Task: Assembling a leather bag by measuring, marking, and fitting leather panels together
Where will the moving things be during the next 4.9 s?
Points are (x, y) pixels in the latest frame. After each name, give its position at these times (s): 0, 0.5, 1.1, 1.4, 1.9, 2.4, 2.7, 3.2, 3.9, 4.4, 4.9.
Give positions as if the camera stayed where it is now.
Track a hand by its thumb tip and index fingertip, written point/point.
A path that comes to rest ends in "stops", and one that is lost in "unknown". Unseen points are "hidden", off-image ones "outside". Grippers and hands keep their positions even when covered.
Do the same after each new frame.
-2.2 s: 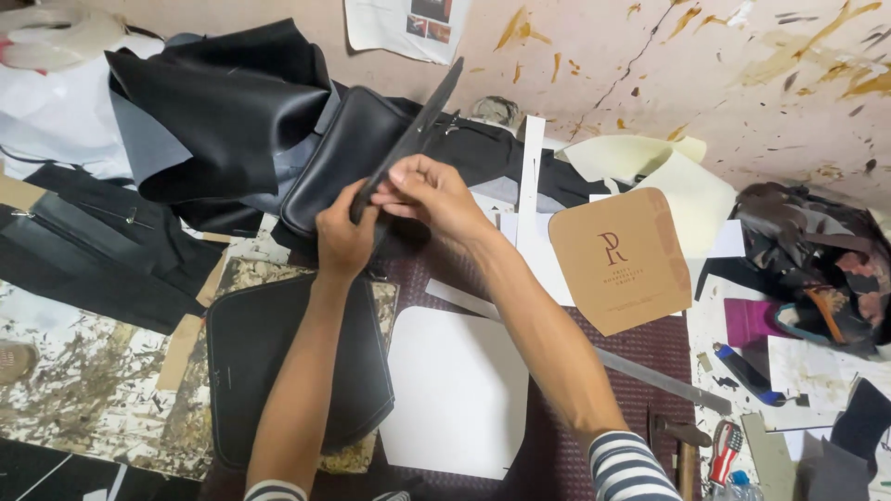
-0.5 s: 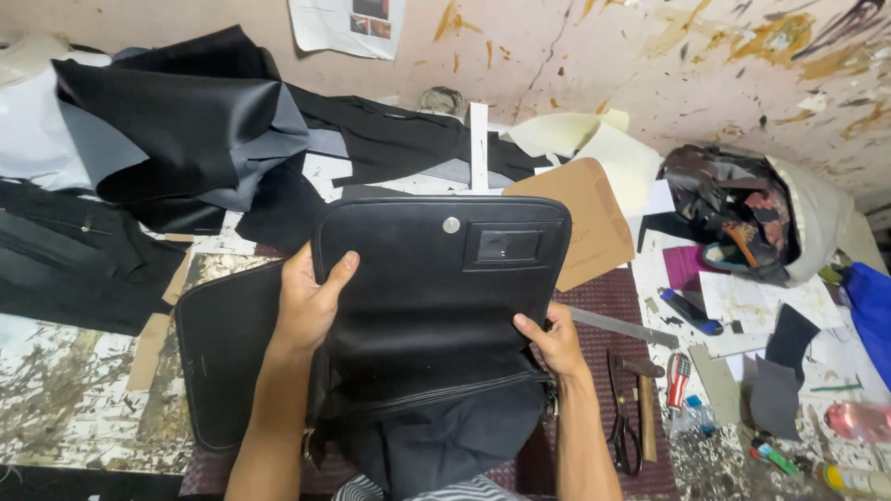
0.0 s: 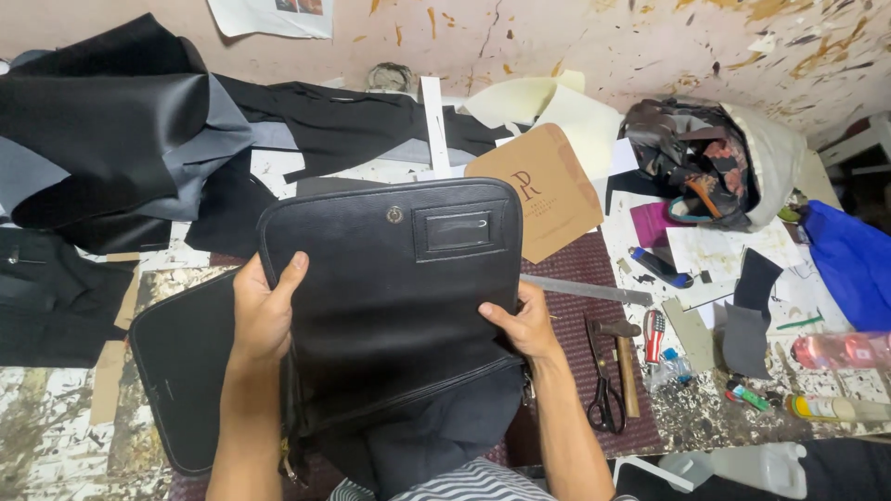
black leather flap bag: (398, 323) (397, 329) (396, 329) (396, 328) (393, 327) (393, 327) (390, 331) (395, 347) (399, 354) stops
left hand: (300, 251)/(306, 244) (298, 257)/(304, 249) (298, 260)/(304, 248) (297, 261)/(305, 249) (294, 261)/(301, 246) (291, 262)/(298, 252) (286, 267)/(295, 257) (302, 280)/(312, 280) (311, 287)/(321, 285) (309, 287)/(321, 288) (302, 287)/(312, 287)
right hand: (477, 303)/(483, 295) (474, 305)/(478, 294) (471, 304)/(475, 293) (473, 304)/(478, 292) (471, 304)/(475, 292) (471, 306)/(474, 291) (468, 308)/(471, 295) (481, 266)/(481, 256) (490, 269)/(496, 274) (494, 268)/(493, 272) (484, 284)/(487, 280)

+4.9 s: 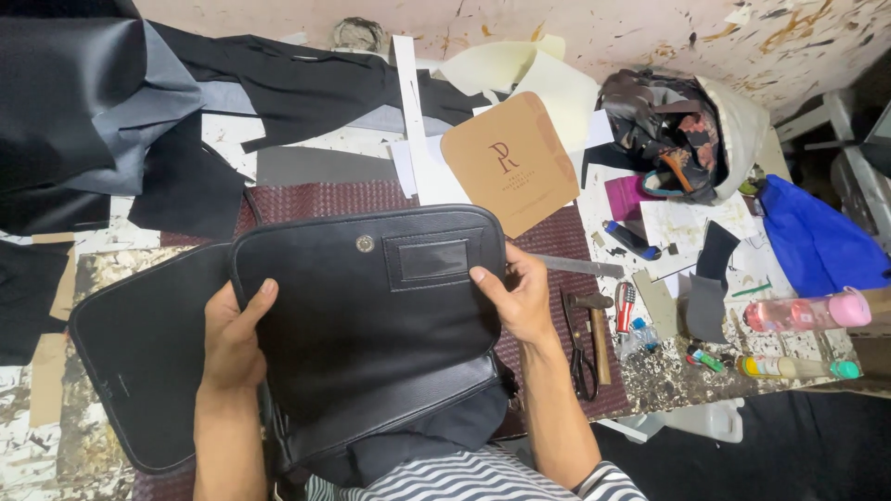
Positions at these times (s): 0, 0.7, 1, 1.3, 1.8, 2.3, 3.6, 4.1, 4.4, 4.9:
black leather flap bag: (376, 342) (373, 344) (375, 344) (377, 343) (378, 344) (385, 345) (389, 355) (392, 362) (387, 366) (391, 350)
left hand: (272, 272)/(283, 272) (267, 277)/(277, 270) (268, 276)/(280, 272) (271, 277)/(282, 278) (275, 279)/(286, 281) (291, 278)/(300, 282) (292, 294)/(301, 287) (290, 320)/(291, 313) (278, 336)/(278, 331) (286, 317)/(279, 341)
right hand: (471, 265)/(474, 260) (466, 276)/(468, 257) (466, 268)/(465, 254) (462, 265)/(464, 252) (476, 276)/(462, 255) (464, 344)/(465, 334) (467, 278)/(477, 280) (478, 297)/(488, 290) (481, 309)/(491, 288) (483, 297)/(511, 268)

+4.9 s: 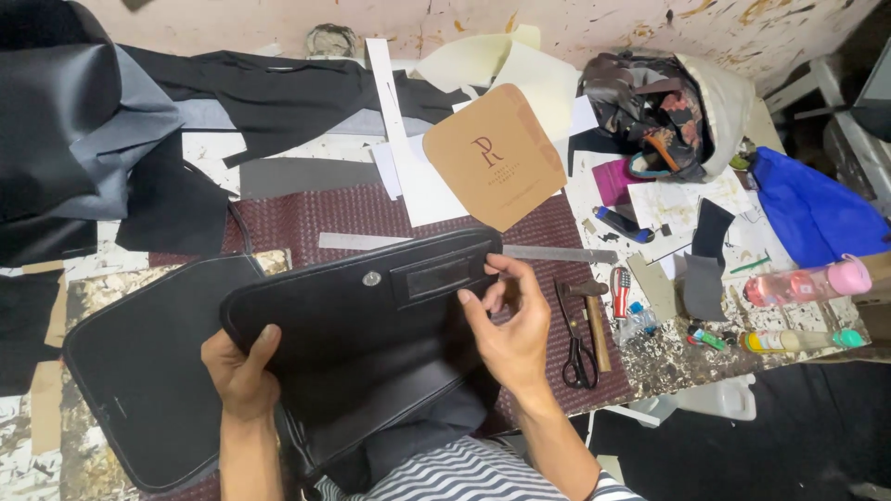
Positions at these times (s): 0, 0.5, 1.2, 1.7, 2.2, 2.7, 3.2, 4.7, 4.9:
black leather flap bag: (376, 351) (371, 354) (370, 355) (370, 359) (366, 363) (366, 362) (368, 358) (368, 367) (371, 373)
left hand: (271, 326)/(265, 350) (263, 336)/(249, 365) (264, 324)/(273, 308) (268, 324)/(277, 309) (260, 332)/(271, 312) (257, 331)/(268, 323) (262, 325)/(272, 307) (278, 313)/(278, 332) (285, 322)/(282, 333)
right hand: (464, 292)/(490, 260) (464, 292)/(479, 266) (470, 322)/(474, 283) (465, 322)/(473, 293) (468, 323)/(470, 297) (473, 341)/(467, 292) (469, 327)/(461, 294) (473, 329)/(471, 320) (497, 339)/(483, 326)

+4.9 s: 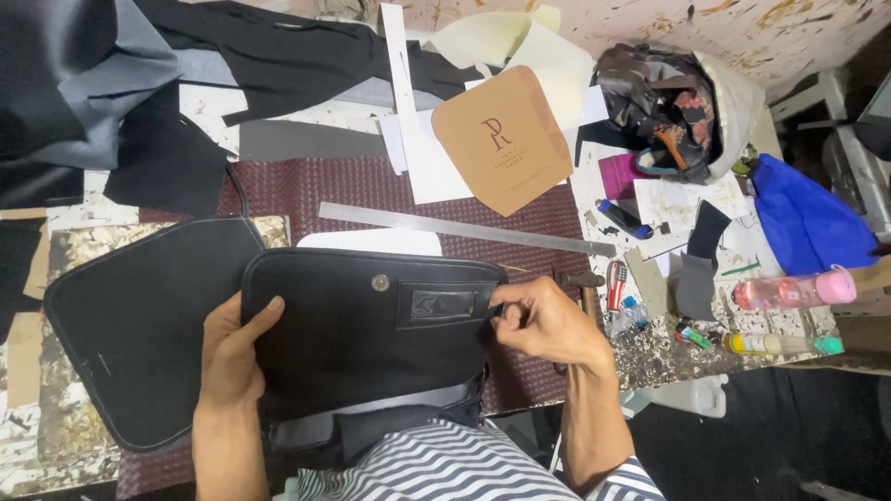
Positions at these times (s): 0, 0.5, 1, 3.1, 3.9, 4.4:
black leather flap bag: (372, 348) (380, 348) (377, 346) (466, 224) (349, 108) (312, 52)
left hand: (288, 290)/(285, 300) (309, 290)/(305, 291) (303, 291)/(299, 289) (314, 299)/(297, 243) (158, 440)/(125, 453) (141, 434)/(120, 446)
right hand: (500, 322)/(486, 309) (481, 339)/(488, 327) (477, 336)/(490, 320) (480, 391)/(477, 369) (376, 99)/(362, 108) (394, 82)/(367, 75)

